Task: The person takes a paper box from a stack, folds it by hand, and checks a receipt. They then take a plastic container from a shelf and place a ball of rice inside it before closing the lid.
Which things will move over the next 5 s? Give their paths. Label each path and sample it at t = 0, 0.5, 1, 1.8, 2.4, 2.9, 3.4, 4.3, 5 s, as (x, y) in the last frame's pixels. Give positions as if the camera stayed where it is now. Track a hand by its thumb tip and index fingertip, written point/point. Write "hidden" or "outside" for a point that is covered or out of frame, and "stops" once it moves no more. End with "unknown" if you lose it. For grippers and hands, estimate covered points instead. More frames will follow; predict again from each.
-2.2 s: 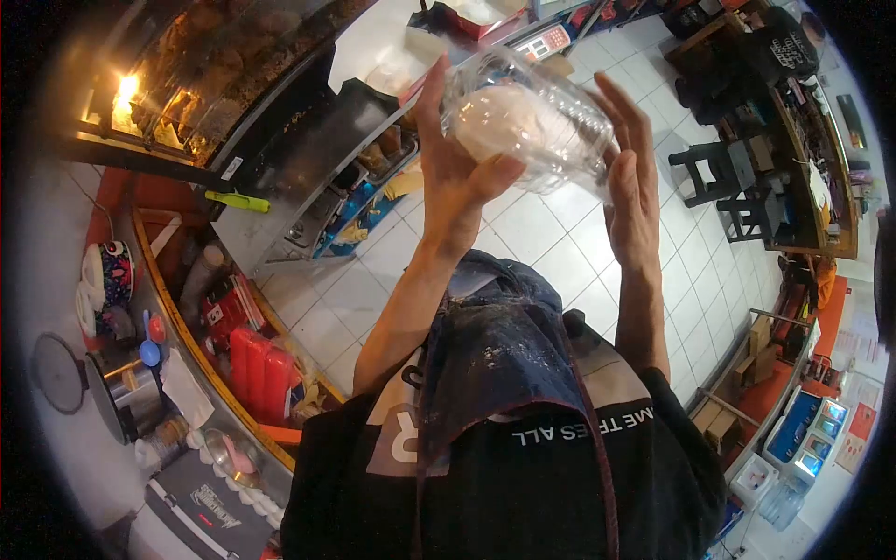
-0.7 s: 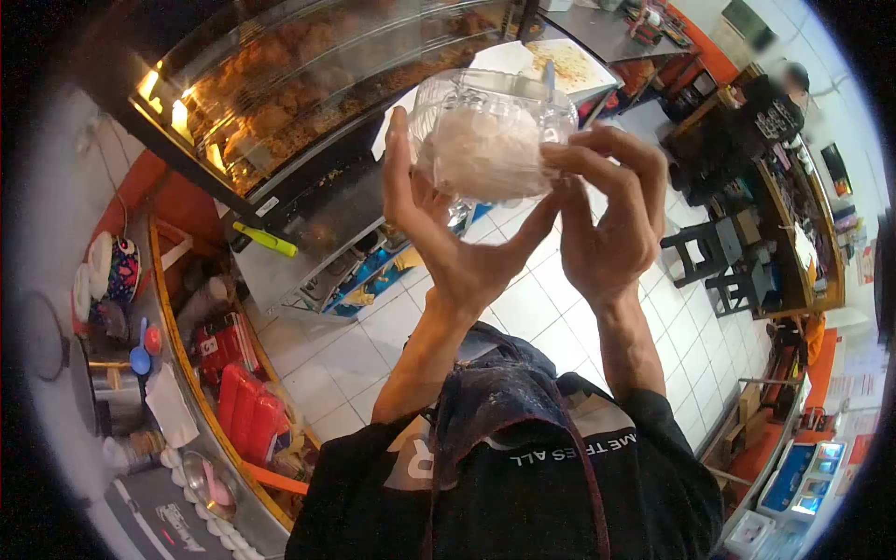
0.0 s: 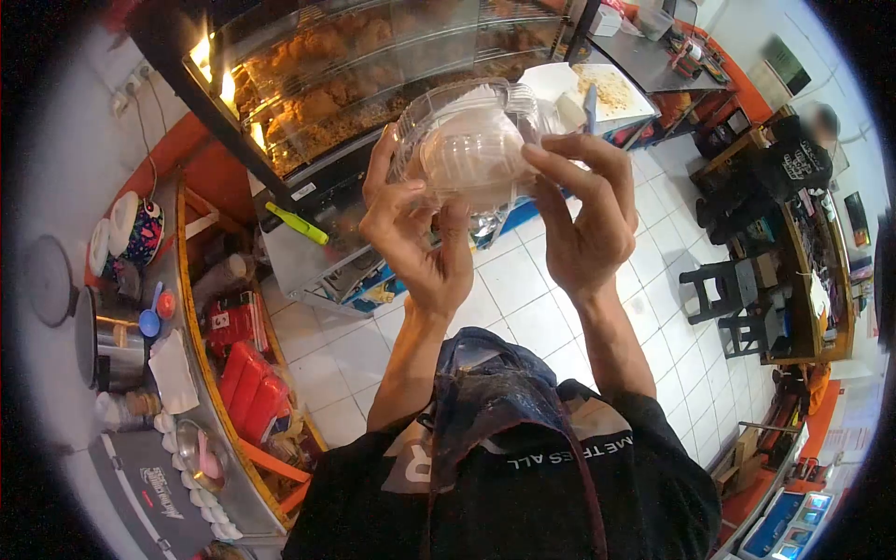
clear plastic container with rice ball: (473, 146) (434, 157) (375, 220) (392, 219) (385, 223) (384, 225) (381, 219) stops
left hand: (473, 200)/(410, 174) (451, 217)/(390, 205) (397, 254)/(375, 252) (370, 199)/(372, 204) (366, 201)/(367, 208) (366, 204)/(370, 209) (395, 193)/(397, 199) (394, 185)/(391, 195) (365, 191)/(368, 194)
right hand: (535, 175)/(533, 154) (556, 177)/(523, 145) (416, 213)/(414, 210) (414, 199)/(421, 207) (406, 207)/(407, 220) (404, 199)/(400, 215) (399, 192)/(401, 207) (399, 196)/(400, 206) (390, 186)/(399, 187)

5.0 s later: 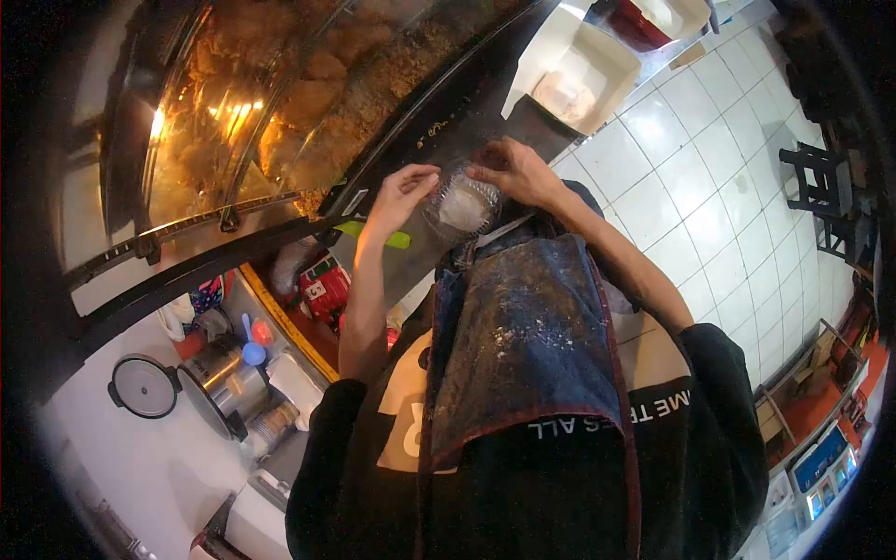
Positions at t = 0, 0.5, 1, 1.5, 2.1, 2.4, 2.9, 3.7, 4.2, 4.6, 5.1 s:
clear plastic container with rice ball: (463, 204) (461, 203) (467, 202) (458, 206) (459, 176) (468, 175) (465, 185) stops
left hand: (436, 175)/(439, 170) (439, 155)/(440, 154) (465, 154)/(465, 160) (434, 181)/(435, 185) (430, 151)/(434, 149) (430, 143)/(432, 138) (431, 162)/(432, 157) (428, 184)/(435, 187) (432, 181)/(439, 183) (429, 188)/(434, 186) (437, 187)/(436, 185)
right hand: (472, 168)/(481, 155) (467, 165)/(469, 160) (476, 162)/(477, 159) (473, 174)/(478, 158) (462, 201)/(441, 139) (471, 208)/(456, 136) (476, 222)/(439, 180) (481, 210)/(450, 178) (478, 215)/(448, 179) (476, 218)/(451, 188) (479, 220)/(451, 190)

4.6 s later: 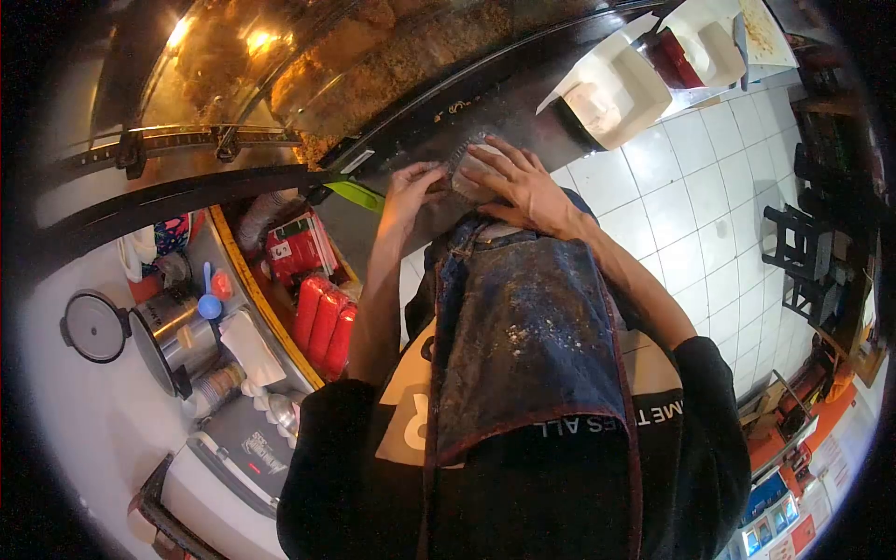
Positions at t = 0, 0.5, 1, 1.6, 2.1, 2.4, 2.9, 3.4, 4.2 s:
left hand: (439, 164)/(444, 163) (446, 165)/(444, 163) (446, 175)/(446, 172) (475, 139)/(471, 143) (477, 137)/(475, 144) (480, 142)/(477, 149) (479, 141)/(477, 143) (474, 146)/(468, 145) (441, 174)/(443, 169)
right hand: (484, 204)/(467, 168) (486, 207)/(466, 170) (491, 212)/(470, 172) (495, 216)/(474, 183) (494, 217)/(472, 180) (496, 216)/(474, 181) (494, 219)/(477, 182) (503, 189)/(496, 164) (488, 138)/(491, 133)

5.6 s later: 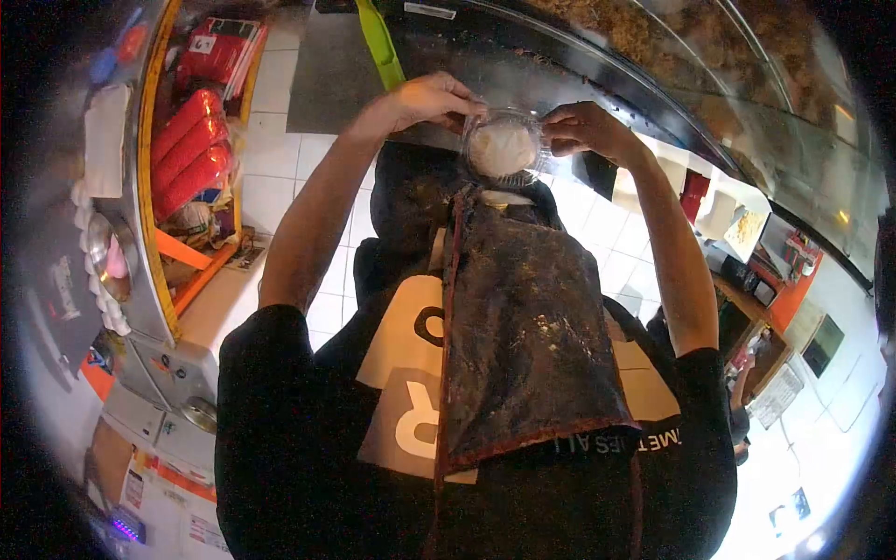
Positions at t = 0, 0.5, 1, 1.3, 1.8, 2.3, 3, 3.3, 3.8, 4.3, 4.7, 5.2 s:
left hand: (489, 109)/(483, 114) (485, 115)/(480, 120) (482, 111)/(479, 116) (482, 114)/(476, 118) (484, 110)/(477, 111) (486, 104)/(474, 100) (483, 112)/(475, 104) (488, 107)/(479, 101) (473, 105)/(468, 105) (471, 95)/(469, 103) (473, 96)/(470, 100) (474, 105)/(474, 105)
right hand: (553, 126)/(542, 127) (548, 123)/(539, 123) (547, 123)/(538, 125) (548, 123)/(537, 123) (533, 128)/(529, 126) (525, 122)/(531, 123) (530, 127)/(530, 122) (527, 117)/(529, 112) (546, 118)/(537, 117) (549, 117)/(536, 120) (551, 115)/(539, 110) (553, 122)/(551, 123)

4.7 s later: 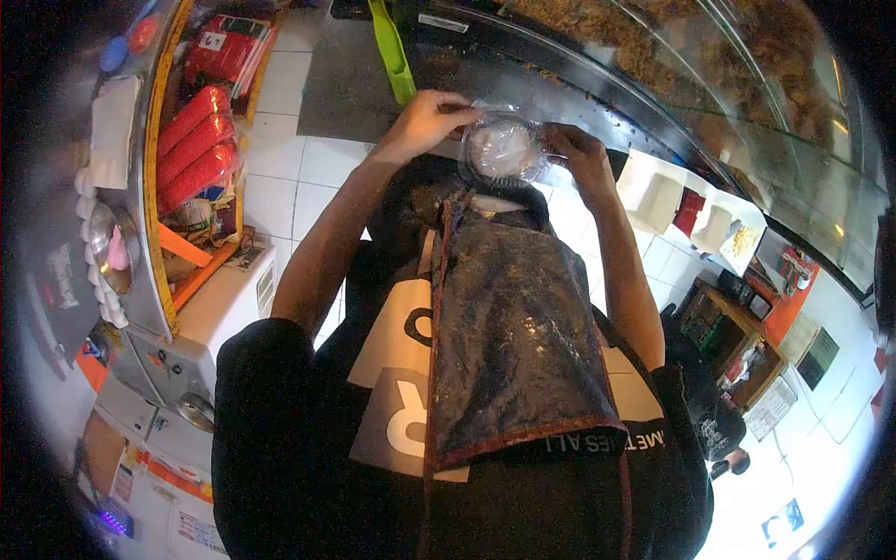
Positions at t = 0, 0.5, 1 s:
right hand: (554, 129)/(543, 123) (556, 136)/(554, 137) (562, 142)/(554, 140)

